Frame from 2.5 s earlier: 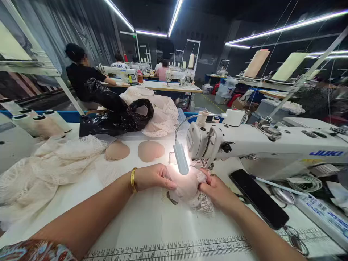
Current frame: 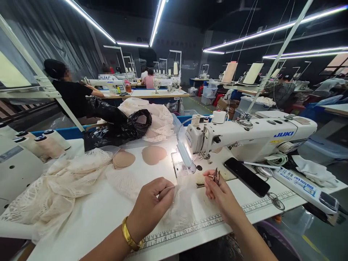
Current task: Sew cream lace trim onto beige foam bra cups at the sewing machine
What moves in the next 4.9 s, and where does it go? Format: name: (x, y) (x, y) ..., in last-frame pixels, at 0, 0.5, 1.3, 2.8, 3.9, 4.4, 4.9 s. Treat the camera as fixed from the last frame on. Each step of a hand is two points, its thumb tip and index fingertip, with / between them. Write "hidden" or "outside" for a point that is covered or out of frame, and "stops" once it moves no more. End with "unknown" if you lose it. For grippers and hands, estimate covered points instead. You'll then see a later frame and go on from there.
beige foam bra cup with cream lace attached: (179, 207) (173, 212) (175, 212) (177, 205) (185, 206) (179, 203) (178, 201)
dark thread snips: (216, 178) (188, 198) (188, 197) (215, 178) stops
left hand: (174, 188)/(172, 200) (172, 194)/(177, 199) (173, 190)/(174, 199) (174, 191)/(174, 201) (178, 192)/(177, 203) (176, 186)/(176, 193) (173, 183)/(172, 191)
right hand: (206, 177)/(203, 177) (185, 200)/(182, 189) (187, 197)/(184, 189) (189, 192)/(189, 184) (200, 178)/(201, 189) (189, 191)/(189, 193) (192, 188)/(192, 194)

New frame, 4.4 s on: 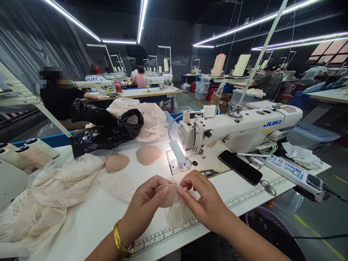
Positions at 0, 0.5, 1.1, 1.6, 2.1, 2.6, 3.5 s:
beige foam bra cup with cream lace attached: (174, 202) (173, 200) (171, 201) (181, 212) (179, 191) (169, 210) (166, 202)
left hand: (170, 185)/(171, 192) (166, 183)/(167, 190) (169, 187)/(170, 193) (183, 203)/(178, 187) (170, 182)/(161, 177) (175, 196)/(175, 197) (172, 189)/(173, 190)
right hand: (183, 188)/(184, 191) (186, 186)/(187, 191) (183, 183)/(187, 192) (189, 182)/(190, 192) (197, 179)/(198, 188) (192, 189)/(193, 196) (183, 195)/(188, 204)

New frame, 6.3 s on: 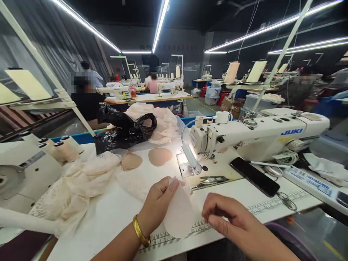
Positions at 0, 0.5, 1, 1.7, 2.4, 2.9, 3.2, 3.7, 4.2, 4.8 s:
beige foam bra cup with cream lace attached: (179, 210) (189, 212) (188, 218) (184, 197) (193, 242) (191, 218) (204, 225) (209, 229) (206, 225) (207, 217)
left hand: (179, 179)/(181, 190) (184, 188)/(179, 205) (187, 190)/(186, 206) (181, 190)/(195, 180) (183, 215)/(200, 220) (186, 203)/(186, 191) (196, 205)/(191, 196) (194, 204)/(198, 219) (200, 200)/(203, 193) (203, 195)/(207, 191)
right hand: (203, 216)/(206, 223) (196, 190)/(192, 196) (196, 197)/(195, 203) unknown

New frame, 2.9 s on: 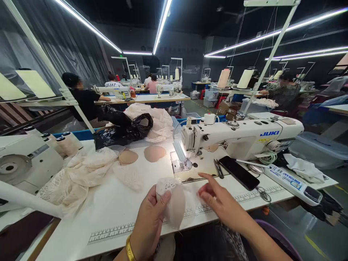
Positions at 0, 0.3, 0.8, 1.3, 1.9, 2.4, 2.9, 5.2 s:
beige foam bra cup with cream lace attached: (175, 202) (185, 208) (189, 211) (187, 208) (189, 203) (185, 190) (187, 178) (187, 175)
left hand: (171, 189)/(173, 181) (180, 192)/(178, 186) (179, 191)/(181, 205) (183, 188)/(188, 184) (186, 184)/(192, 183) (178, 201)/(181, 208) (178, 185)/(179, 189) (178, 171)/(181, 173)
right hand: (200, 188)/(198, 174) (186, 211)/(190, 180) (195, 214)/(195, 184) (196, 207)/(194, 184) (197, 200)/(195, 179) (190, 176)/(187, 182) unknown

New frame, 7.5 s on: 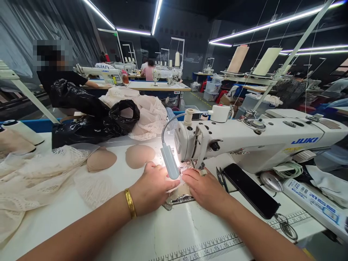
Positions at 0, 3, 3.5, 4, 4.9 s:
beige foam bra cup with cream lace attached: (178, 181) (180, 183) (175, 177) (159, 167) (159, 167)
cream lace piece: (96, 190) (96, 190) (96, 190) (96, 190) (139, 241)
left hand: (166, 190)/(173, 188) (167, 194)/(177, 195) (168, 181)/(170, 187) (158, 209)/(165, 200) (121, 221)/(128, 208)
right hand: (196, 184)/(184, 182) (195, 189)/(192, 199) (192, 185)/(180, 184) (190, 185)/(182, 184) (152, 219)/(157, 232)

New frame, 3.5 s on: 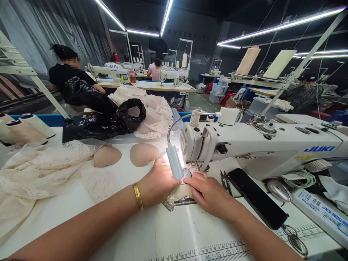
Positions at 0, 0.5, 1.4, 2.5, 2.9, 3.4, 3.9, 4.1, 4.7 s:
beige foam bra cup with cream lace attached: (179, 178) (164, 166) stops
cream lace piece: (100, 182) (100, 182) (142, 236) (152, 216) (158, 231) (152, 230) (139, 237) (148, 231) (145, 211)
beige foam bra cup: (144, 154) (144, 154) (144, 154) (131, 168) (154, 221) outside outside outside (150, 237)
left hand: (171, 181)/(173, 187) (160, 208)/(167, 199) (125, 216)/(133, 204) (131, 170)/(133, 162) (138, 221)/(141, 206) outside/(149, 258) (147, 227)/(148, 217) (143, 215)/(144, 205) (145, 222)/(128, 222)
right hand: (195, 187)/(183, 185) (194, 186)/(185, 185) (155, 218)/(160, 231) (168, 191)/(169, 202) (164, 205)/(168, 205) (179, 225)/(173, 244) (171, 246)/outside (187, 257)/outside (174, 216)/(167, 226)

